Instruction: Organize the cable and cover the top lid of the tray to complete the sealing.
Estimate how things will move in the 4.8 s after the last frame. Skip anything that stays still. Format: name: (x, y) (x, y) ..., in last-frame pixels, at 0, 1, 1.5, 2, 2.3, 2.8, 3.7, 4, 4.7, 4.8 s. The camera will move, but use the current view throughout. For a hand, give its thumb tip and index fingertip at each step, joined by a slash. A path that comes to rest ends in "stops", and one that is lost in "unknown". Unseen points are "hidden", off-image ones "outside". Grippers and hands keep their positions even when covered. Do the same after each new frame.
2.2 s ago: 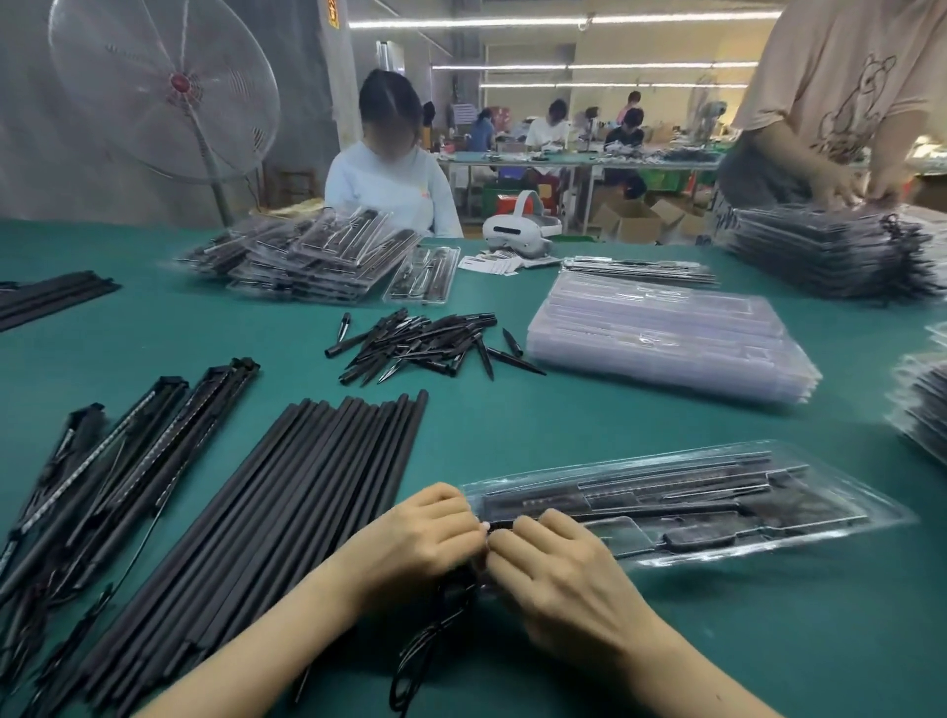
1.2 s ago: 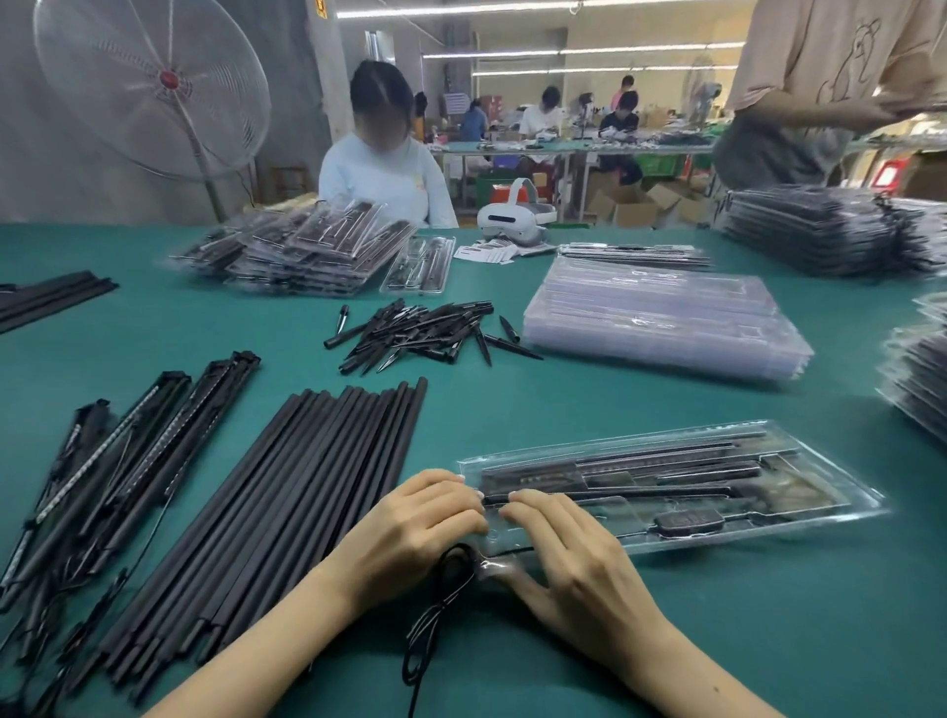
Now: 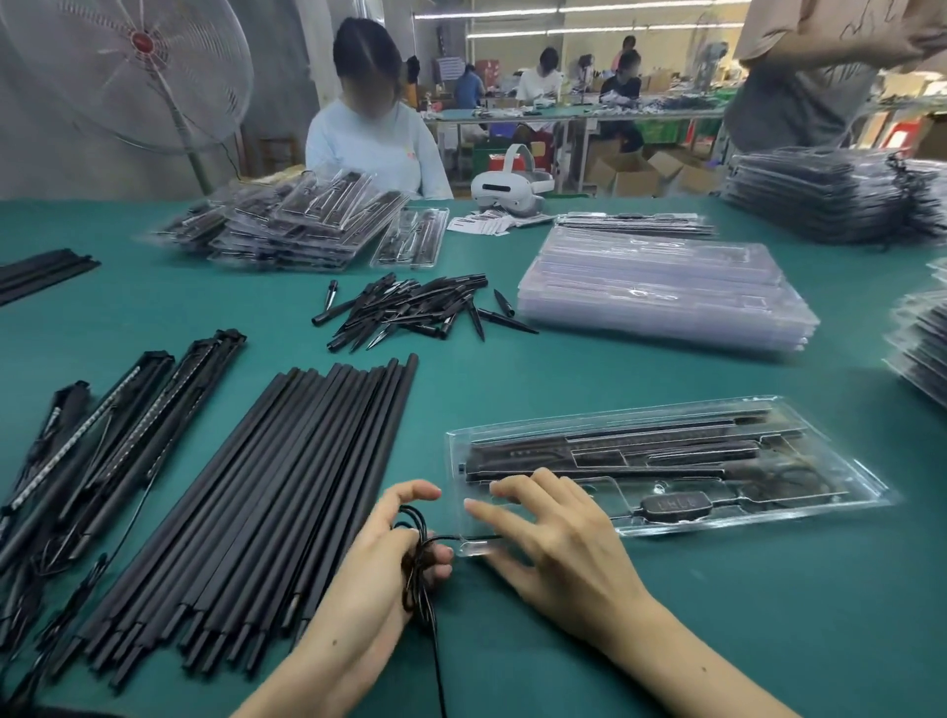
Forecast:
bundled black cable: (419, 570) (420, 576) (411, 584) (412, 581) (409, 585) (408, 584) (410, 595) (418, 602) (434, 601) (433, 601)
left hand: (417, 540)/(445, 495) (484, 504)/(484, 515) (466, 523)/(467, 517) (476, 512)/(483, 525) (479, 518)/(486, 528) (476, 520)/(478, 523) (456, 518)/(477, 510) (456, 528)/(459, 530) (482, 512)/(483, 533) (481, 516)/(482, 534)
right hand: (488, 535)/(479, 503) (485, 514)/(499, 486) (475, 526)/(503, 513) (479, 523)/(498, 495) (482, 533)/(497, 494) (475, 517)/(492, 496) (474, 524)/(458, 501) (476, 523)/(478, 529) (481, 514)/(492, 533) (482, 515)/(490, 528)

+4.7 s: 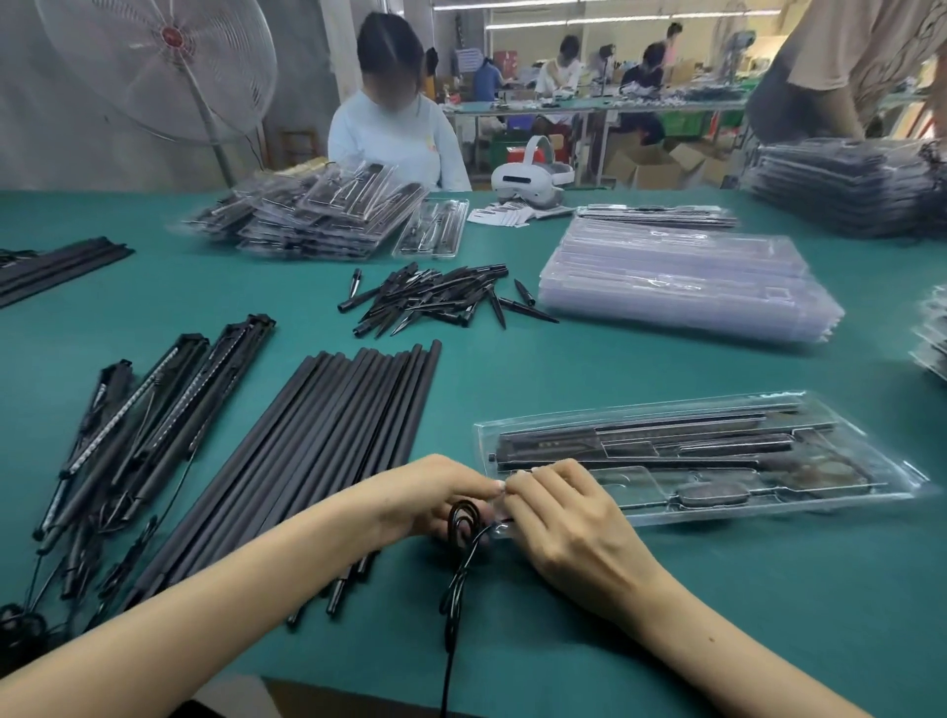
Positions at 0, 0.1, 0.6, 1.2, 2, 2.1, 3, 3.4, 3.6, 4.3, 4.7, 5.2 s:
clear plastic tray packed with black lamp parts: (685, 460) (686, 460) (682, 456) (678, 466) (679, 465) (678, 466) (675, 468) (673, 467) (671, 467) (668, 470) stops
bundled black cable: (460, 569) (460, 568) (449, 562) (441, 575) (442, 577) (441, 578) (440, 579) (437, 584) (436, 584) (433, 588) (434, 592) (432, 602)
left hand: (506, 487)/(507, 506) (505, 492)/(507, 507) (491, 491)/(490, 495) (482, 497)/(479, 518) (493, 505)/(488, 506) (491, 506)/(489, 507) (466, 500)/(491, 500) (469, 507)/(500, 507) (470, 512)/(491, 505) (484, 505)/(503, 503) (484, 510)/(486, 507) (481, 534)/(473, 515)
right hand: (505, 489)/(516, 507) (507, 490)/(513, 503) (505, 485)/(514, 508) (487, 491)/(498, 515) (507, 513)/(510, 489) (515, 515)/(511, 500) (504, 536)/(490, 497) (497, 538)/(483, 495) (496, 542)/(496, 522) (492, 563)/(503, 529) (501, 549)/(493, 488) (504, 560)/(484, 523)

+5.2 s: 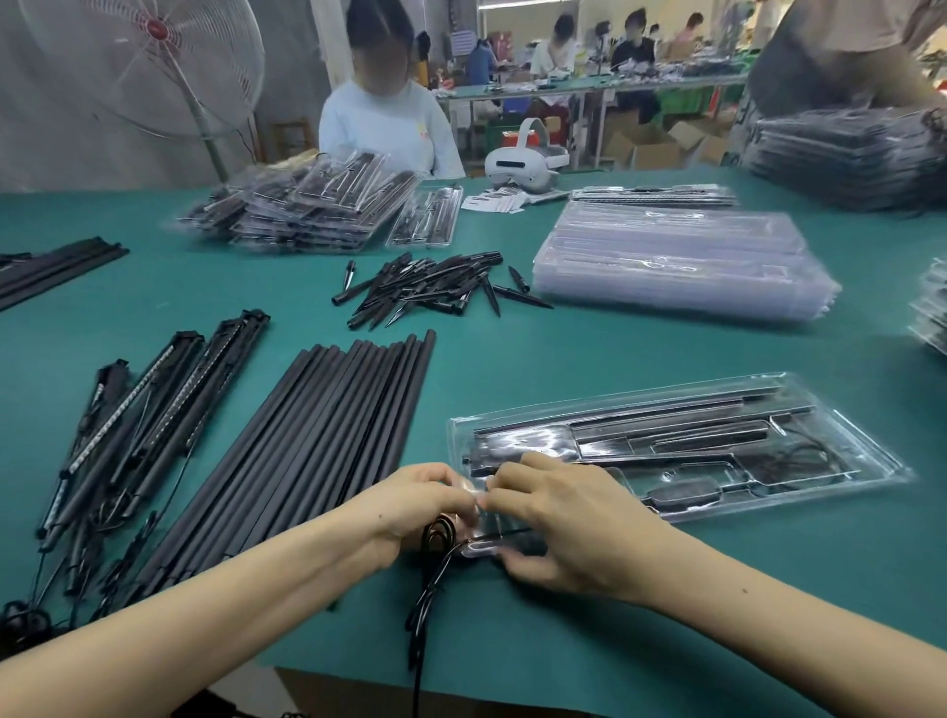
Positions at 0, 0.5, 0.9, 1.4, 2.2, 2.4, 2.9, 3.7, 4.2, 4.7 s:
clear plastic tray packed with black lamp parts: (666, 456) (670, 457) (668, 456) (660, 465) (650, 441) (648, 431) (642, 437) (665, 473) (645, 481) (663, 490)
bundled black cable: (426, 588) (426, 586) (425, 591) (421, 593) (409, 564) (387, 577) stops
left hand: (476, 521)/(467, 502) (471, 522)/(476, 509) (478, 523)/(484, 511) (469, 516)/(476, 513) (464, 447)/(436, 457) (607, 529)/(573, 474) (637, 488)/(632, 483) (651, 497)/(685, 464) (626, 500)/(596, 452) (640, 512)/(622, 458)
right hand: (498, 546)/(478, 510) (489, 547)/(475, 502) (495, 565)/(489, 518) (487, 548)/(477, 522) (674, 453)/(663, 453) (666, 452)/(656, 457) (657, 504)/(643, 485) (653, 463)/(637, 357) (614, 490)/(626, 355) (609, 495)/(638, 374)

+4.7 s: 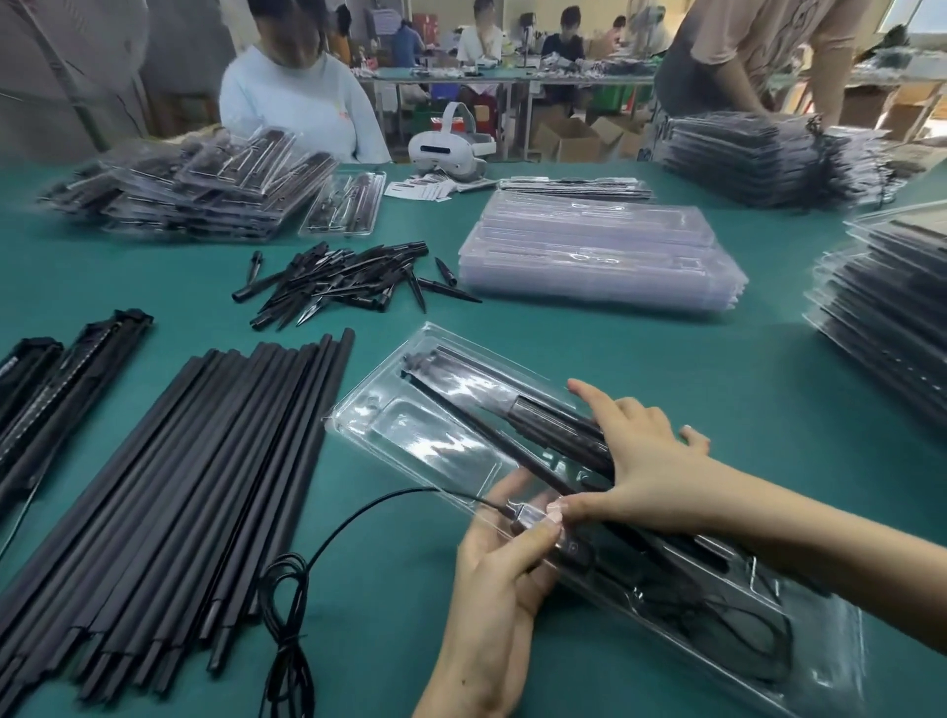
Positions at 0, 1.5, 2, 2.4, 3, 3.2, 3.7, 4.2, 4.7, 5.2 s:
clear plastic tray packed with black lamp parts: (592, 496) (605, 525) (591, 545) (577, 536) (586, 539) (588, 537) (591, 541) (595, 543) (596, 547) (591, 541)
left hand: (569, 526)/(551, 466) (573, 511)/(549, 492) (536, 585)/(502, 619) (543, 584)/(571, 528) (525, 553)/(555, 496) (528, 551)/(538, 474) (535, 551)/(558, 480) (543, 546)/(552, 538) (536, 532)/(520, 489) (560, 552)/(536, 487)
right hand: (539, 504)/(565, 372) (540, 516)/(569, 402) (530, 545)/(552, 418) (560, 523)/(553, 422) (562, 493)/(548, 420) (594, 574)/(559, 547) (574, 567)/(557, 536) (579, 551)/(557, 553) (530, 545)/(560, 443) (533, 541)/(551, 423)

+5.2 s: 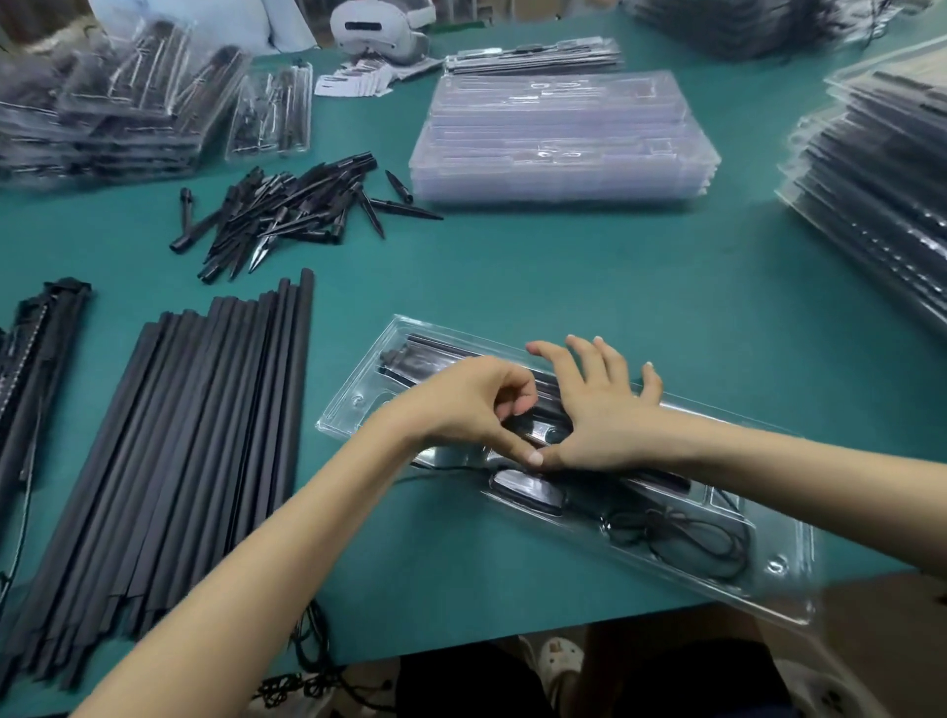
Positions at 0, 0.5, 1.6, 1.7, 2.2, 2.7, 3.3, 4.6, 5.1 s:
clear plastic tray packed with black lamp parts: (570, 452) (568, 455) (579, 464) (577, 462) (575, 457) (575, 457) (557, 443) (641, 433) (634, 425)
bundled black cable: (309, 629) (309, 629) (309, 629) (309, 629) (309, 629) (309, 629) (309, 629) (348, 587) (329, 526)
left hand: (542, 466)/(515, 414) (538, 460)/(510, 405) (356, 399)/(356, 396) (359, 402)/(347, 400) (361, 396)/(350, 400) (382, 401)/(356, 382) (373, 377)/(363, 399) (441, 489)/(409, 433) (421, 447)/(397, 385)
right hand: (518, 457)/(525, 344) (515, 459)/(512, 343) (362, 394)/(365, 337) (359, 399)/(359, 336) (357, 410)/(358, 333) (374, 400)/(368, 329) (358, 332)/(356, 303) (694, 352)/(712, 368) (694, 352)/(707, 380)

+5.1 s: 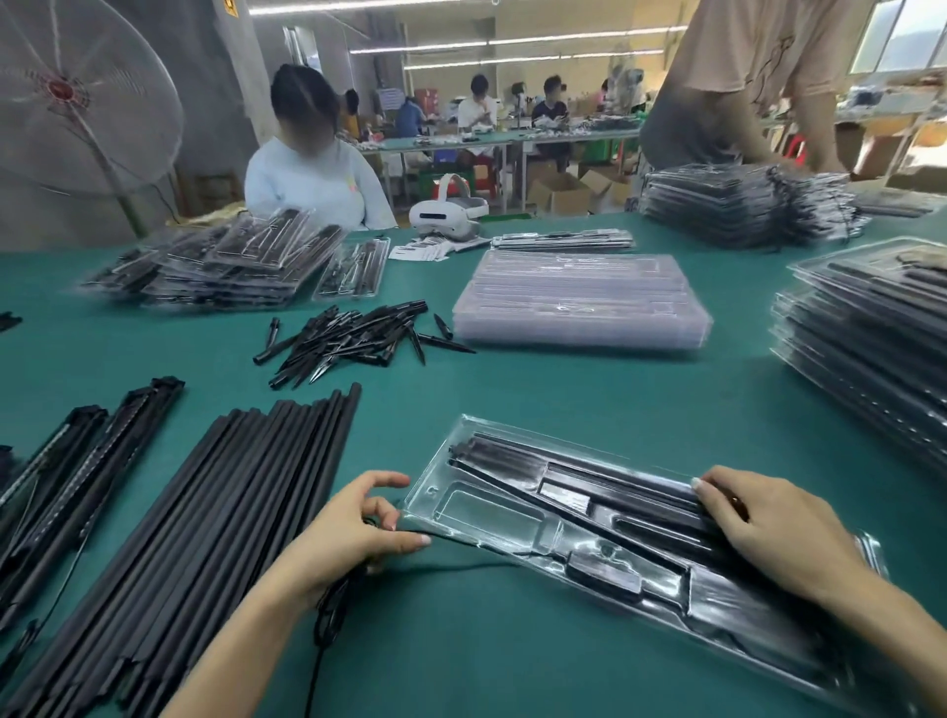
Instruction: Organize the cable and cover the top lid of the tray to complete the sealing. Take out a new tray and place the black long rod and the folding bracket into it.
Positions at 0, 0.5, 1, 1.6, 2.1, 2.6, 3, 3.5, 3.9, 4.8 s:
clear plastic tray packed with black lamp parts: (636, 548) (644, 535) (795, 480) outside outside outside outside outside outside (914, 250)
bundled black cable: (333, 604) (350, 643) outside hidden hidden hidden hidden hidden hidden hidden
left hand: (428, 547)/(416, 486) (444, 490)/(428, 501) (476, 397)/(614, 479) outside outside outside/(858, 371) outside/(930, 365) outside/(940, 362) outside/(907, 380) (522, 352)/(508, 308)
right hand: (694, 481)/(710, 510) (691, 472)/(727, 492) (806, 320)/(885, 358) (767, 243)/(740, 223) (908, 323)/(909, 261) (933, 309)/(881, 260) outside/(929, 257) outside/(945, 254) (926, 293)/(926, 254) (566, 318)/(562, 318)

